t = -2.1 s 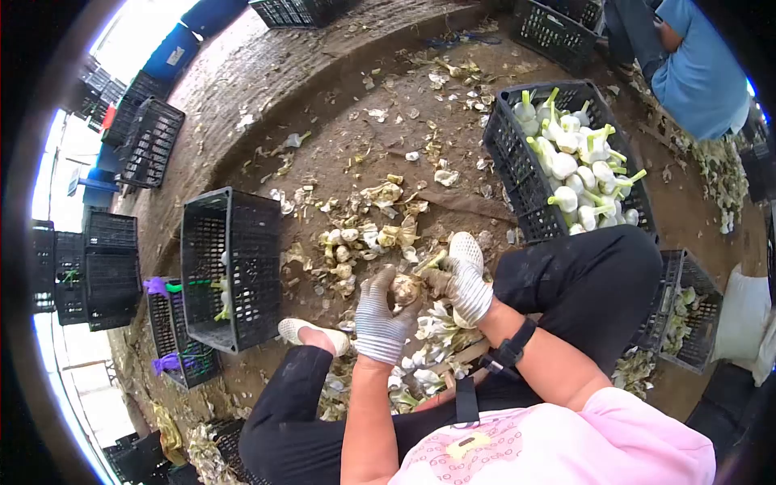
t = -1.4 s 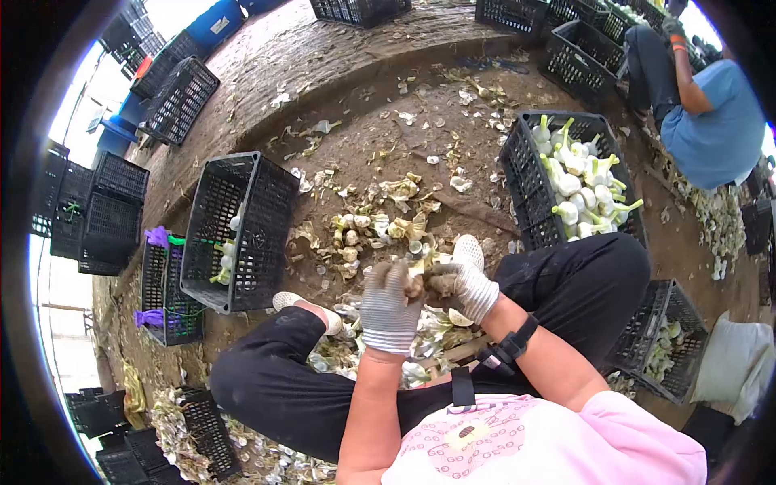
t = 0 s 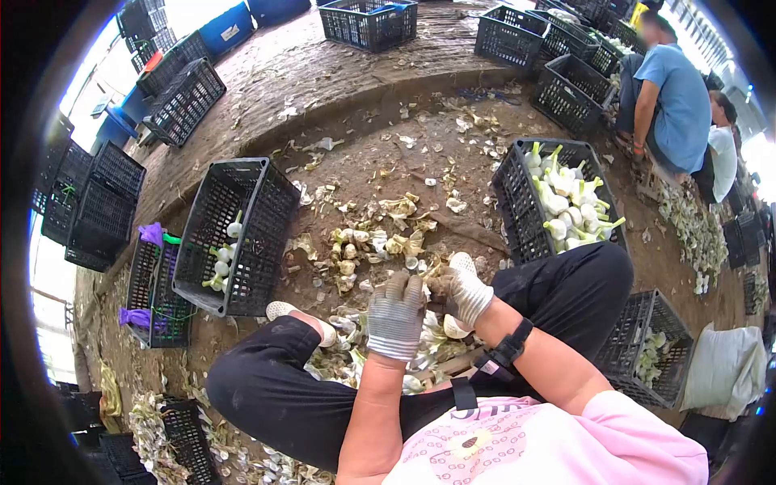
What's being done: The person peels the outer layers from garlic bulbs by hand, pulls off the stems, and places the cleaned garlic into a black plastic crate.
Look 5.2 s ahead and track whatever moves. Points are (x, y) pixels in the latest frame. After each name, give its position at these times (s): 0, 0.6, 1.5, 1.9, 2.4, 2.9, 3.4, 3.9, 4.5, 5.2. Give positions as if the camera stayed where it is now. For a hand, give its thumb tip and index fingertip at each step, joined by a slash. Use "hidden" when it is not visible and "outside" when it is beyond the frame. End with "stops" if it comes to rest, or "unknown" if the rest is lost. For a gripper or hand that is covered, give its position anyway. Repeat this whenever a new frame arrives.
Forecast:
garlic bulb with green stem: (423, 290) (404, 289) (370, 295) (421, 285) (424, 299) (443, 282) (435, 281) (427, 289) (441, 282) (433, 292)
left hand: (416, 304)/(417, 277) (420, 295)/(395, 274) (333, 283)/(367, 267) (410, 297)/(399, 272) (398, 291)/(399, 292) (393, 289)/(389, 281) (431, 305)/(418, 295) (407, 291)/(406, 293) (437, 300)/(432, 299) (411, 285)/(413, 292)
right hand: (426, 278)/(422, 274) (437, 280)/(428, 274) (431, 314)/(428, 295) (423, 297)/(419, 275) (428, 312)/(423, 287) (459, 285)/(442, 266) (438, 289)/(439, 266) (441, 291)/(431, 272) (445, 292)/(445, 267) (448, 299)/(439, 271)

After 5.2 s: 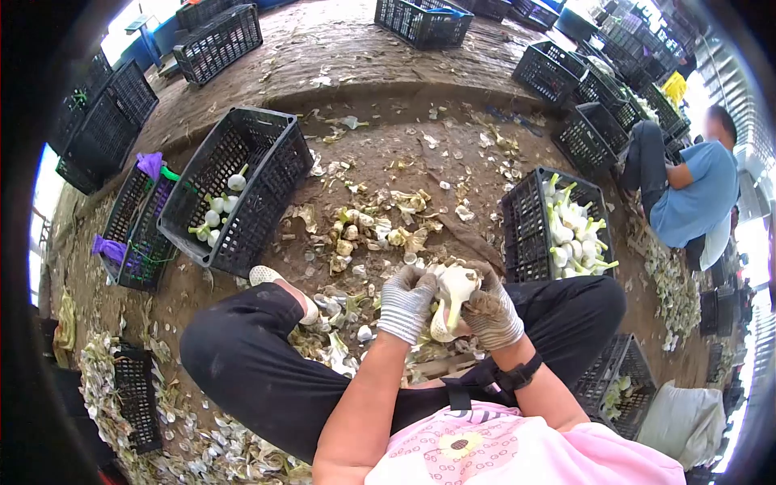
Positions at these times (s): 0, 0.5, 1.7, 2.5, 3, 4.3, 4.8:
garlic bulb with green stem: (457, 284) (456, 288) (481, 281) hidden hidden hidden hidden
garlic bulb with green stem: hidden hidden hidden hidden (361, 224) (451, 275) (448, 278)
left hand: (433, 273)/(432, 281) (405, 262)/(404, 268) (446, 295)/(440, 272) (446, 289)/(442, 279) (373, 244)/(361, 233) (450, 291)/(457, 256) (443, 292)/(453, 256)
right hand: (479, 292)/(468, 265) (466, 297)/(446, 272) (490, 294)/(482, 266) (675, 308)/(667, 302) (439, 266)/(432, 262) (466, 260)/(446, 259) (460, 266)/(448, 265)

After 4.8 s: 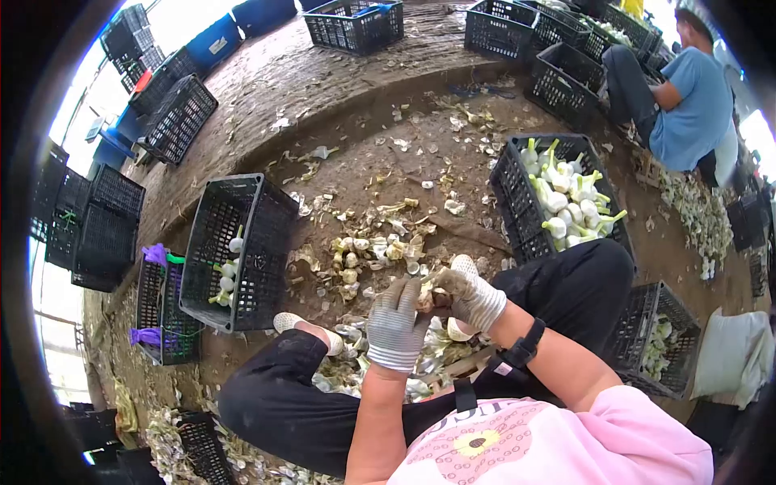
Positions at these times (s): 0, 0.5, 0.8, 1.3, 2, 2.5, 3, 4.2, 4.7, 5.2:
garlic bulb with green stem: (424, 298) (414, 295) (397, 313) (377, 308) (392, 302) (436, 320) hidden hidden hidden hidden
garlic bulb with green stem: hidden hidden hidden hidden hidden hidden hidden (363, 228) (424, 281) (431, 302)
left hand: (422, 314)/(417, 281) (403, 314)/(402, 288) (410, 326)/(389, 298) (390, 314)/(371, 291) (366, 293)/(386, 286) (428, 320)/(430, 296) (627, 302)/(621, 256) (366, 230)/(362, 226) (433, 295)/(416, 266) (429, 315)/(435, 286)
right hand: (437, 281)/(427, 281) (420, 286)/(413, 283) (408, 304)/(403, 297) (402, 295)/(393, 292) (420, 308)/(417, 290) (468, 288)/(462, 280) (476, 281)/(466, 274) (421, 272)/(418, 266) (438, 269)/(431, 270) (434, 295)/(425, 292)

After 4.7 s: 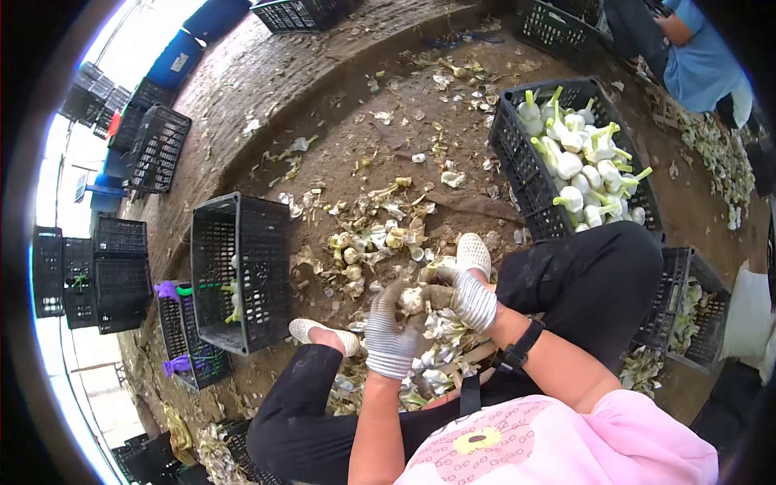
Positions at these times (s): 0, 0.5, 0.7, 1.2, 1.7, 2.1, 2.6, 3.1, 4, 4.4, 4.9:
garlic bulb with green stem: (412, 299) (423, 322) (417, 329) (399, 329) (371, 356) (419, 344) (422, 351) (450, 341) (483, 356) (484, 366) (532, 321)
left hand: (425, 313)/(401, 283) (421, 339)/(419, 315) (424, 340)/(410, 318) (409, 340)/(389, 315) (384, 371)/(357, 342) (413, 365)/(392, 350) (395, 340)/(391, 340) (386, 345)/(384, 345) (414, 350)/(400, 341) (486, 379)/(471, 367) (446, 335)/(446, 322)
right hand: (425, 287)/(420, 284) (428, 309)/(418, 305) (430, 315)/(419, 305) (417, 325)/(411, 317) (416, 350)/(406, 315) (424, 365)/(412, 331) (424, 369)/(417, 339) (456, 312)/(425, 322) (515, 304)/(433, 325) (513, 330)/(433, 332) (550, 309)/(532, 299)

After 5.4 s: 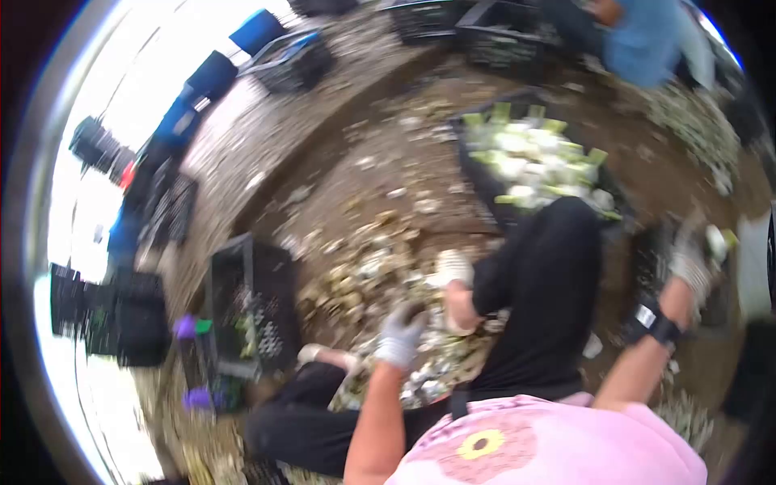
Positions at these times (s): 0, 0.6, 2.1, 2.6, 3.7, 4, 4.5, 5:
garlic bulb with green stem: hidden hidden hidden (376, 295) (363, 321) (366, 312) (355, 338) (376, 322)
left hand: (427, 314)/(426, 303) (337, 283)/(327, 280) (431, 306)/(428, 296) (384, 300)/(365, 285) (364, 324)/(355, 309) (355, 317)/(346, 302) (329, 322)/(354, 310) (378, 341)/(356, 303)
right hand: (707, 225)/(695, 209) (374, 303)/(366, 289) (386, 306)/(384, 307) (383, 285)/(384, 282) (383, 326)/(374, 313) (383, 315)/(380, 305) (395, 279)/(395, 276) (382, 334)/(378, 314)

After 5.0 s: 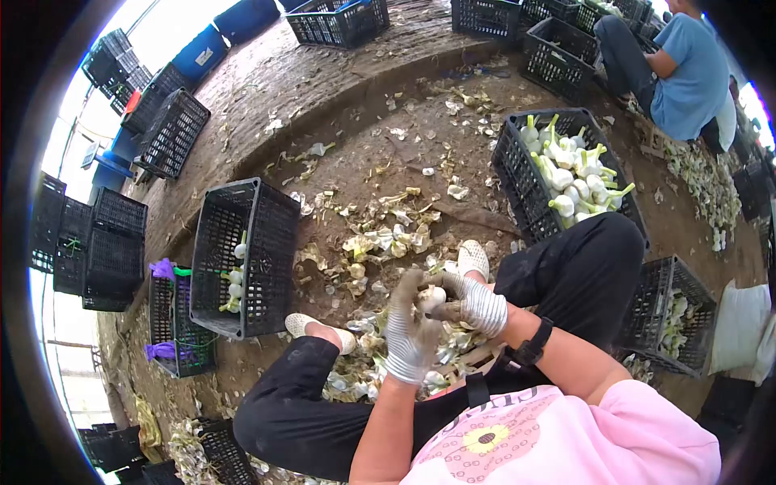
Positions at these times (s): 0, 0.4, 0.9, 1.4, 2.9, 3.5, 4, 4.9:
garlic bulb with green stem: (430, 298) (424, 312) (456, 271) hidden hidden hidden hidden hidden
garlic bulb with green stem: hidden hidden hidden hidden (430, 279) (424, 295) (416, 300) (432, 294)
left hand: (444, 320)/(412, 273) (394, 287)/(396, 292) (400, 289)/(400, 283) (429, 304)/(419, 295) (442, 293)/(422, 263) (432, 304)/(419, 281) (424, 293)/(412, 279) (422, 302)/(419, 294)
right hand: (432, 313)/(422, 290) (433, 323)/(421, 296) (467, 282)/(451, 263) (545, 213)/(528, 197) (444, 263)/(437, 265) (438, 290)/(427, 283) (433, 304)/(428, 298) (432, 304)/(428, 286)

